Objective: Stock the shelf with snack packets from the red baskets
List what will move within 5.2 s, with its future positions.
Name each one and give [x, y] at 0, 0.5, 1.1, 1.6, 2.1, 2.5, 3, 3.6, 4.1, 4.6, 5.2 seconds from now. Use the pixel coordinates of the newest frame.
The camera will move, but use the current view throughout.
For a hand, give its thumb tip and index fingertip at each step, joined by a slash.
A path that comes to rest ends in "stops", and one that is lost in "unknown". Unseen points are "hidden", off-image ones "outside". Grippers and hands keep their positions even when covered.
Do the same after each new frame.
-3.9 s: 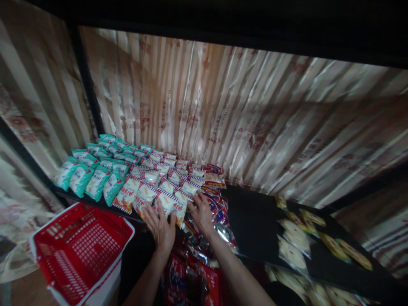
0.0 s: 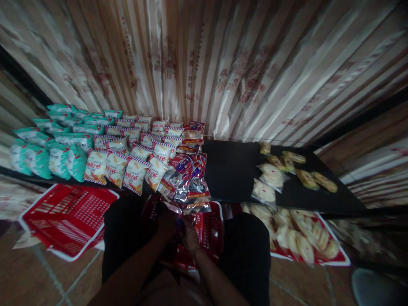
red and clear snack packet: [178, 228] [183, 234] [192, 249] [191, 198] [188, 169] [186, 163] stops
red and clear snack packet: hidden hidden hidden hidden hidden hidden hidden [179, 232] [179, 229] [179, 231] [191, 251]
left hand: [174, 219]/[175, 220] [177, 221]/[181, 229] [183, 233]/[187, 230] [183, 203]/[184, 193] [186, 181]/[184, 170] [190, 184]/[186, 169] [187, 186]/[186, 171] [177, 243]/[179, 229] [184, 230]/[184, 231] unknown
right hand: [183, 234]/[178, 219] [182, 242]/[182, 219] [196, 232]/[191, 227] [199, 182]/[201, 173] [196, 165]/[195, 159] [192, 161]/[193, 154] [192, 164]/[193, 155] [189, 235]/[186, 230] unknown

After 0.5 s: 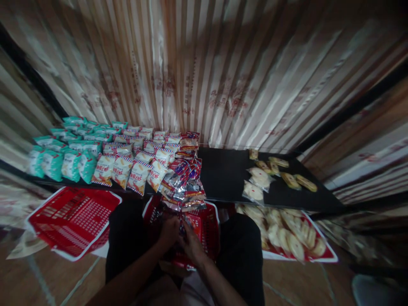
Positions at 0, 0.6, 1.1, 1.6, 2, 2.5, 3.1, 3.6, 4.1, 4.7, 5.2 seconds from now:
red and clear snack packet: [181, 231] [190, 235] [188, 194] [186, 170] [184, 165] stops
red and clear snack packet: hidden hidden hidden hidden hidden hidden [178, 231] [178, 229] [178, 228] [188, 240] [193, 225]
left hand: [176, 220]/[180, 227] [182, 221]/[185, 221] [181, 199]/[182, 191] [183, 180]/[182, 172] [188, 183]/[184, 171] [184, 185]/[183, 172] [176, 242]/[178, 229] [182, 230]/[182, 232] unknown
right hand: [181, 240]/[180, 219] [193, 222]/[188, 220] [194, 179]/[197, 173] [192, 166]/[191, 162] [189, 163]/[190, 158] [188, 165]/[190, 159] [187, 232]/[184, 229] unknown

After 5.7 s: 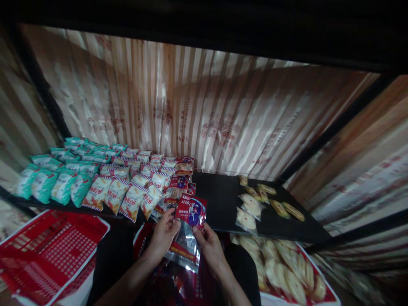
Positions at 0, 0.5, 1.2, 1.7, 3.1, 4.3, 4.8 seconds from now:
red and clear snack packet: [187, 232] [185, 197] [181, 190] [180, 191] [177, 186] stops
left hand: [180, 221]/[176, 210] [183, 211]/[184, 196] [185, 209]/[182, 194] [185, 209]/[181, 194] [180, 201]/[180, 189] [175, 280]/[181, 267] unknown
right hand: [194, 227]/[191, 223] [187, 190]/[190, 184] [184, 189]/[187, 179] [184, 188]/[185, 184] [182, 186]/[187, 175] unknown

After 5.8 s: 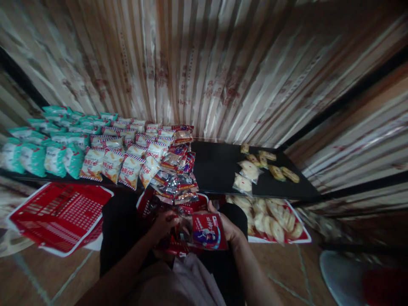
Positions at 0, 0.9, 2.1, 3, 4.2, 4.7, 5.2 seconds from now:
red and clear snack packet: [199, 230] [188, 189] [181, 157] [175, 156] stops
left hand: [179, 220]/[177, 223] [175, 195]/[172, 195] [175, 168]/[177, 160] [175, 178]/[177, 167] [173, 229]/[175, 219] unknown
right hand: [208, 200]/[194, 218] [196, 190]/[191, 191] [187, 150]/[190, 147] [178, 155]/[179, 151] [165, 225]/[164, 224] unknown

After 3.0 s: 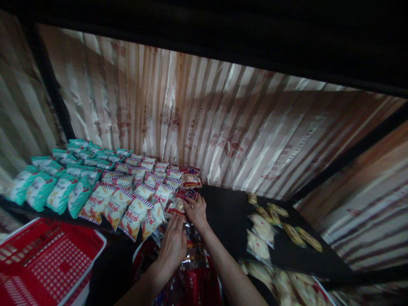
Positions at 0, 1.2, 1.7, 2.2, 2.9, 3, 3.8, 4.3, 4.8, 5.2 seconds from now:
red and clear snack packet: hidden [164, 298] [166, 301] [169, 304] [203, 297] [206, 279] [201, 203] [190, 175] [187, 174] [191, 175]
left hand: [181, 231]/[183, 217] outside/[172, 293] unknown
right hand: [186, 202]/[186, 197] [159, 302]/[159, 301] unknown

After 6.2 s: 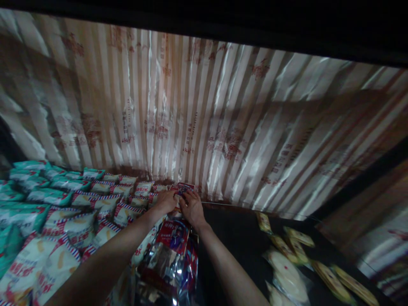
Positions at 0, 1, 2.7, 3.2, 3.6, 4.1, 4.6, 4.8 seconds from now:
left hand: [176, 197]/[178, 197] [203, 287]/[210, 261] unknown
right hand: [182, 198]/[180, 194] [209, 275]/[203, 257] unknown

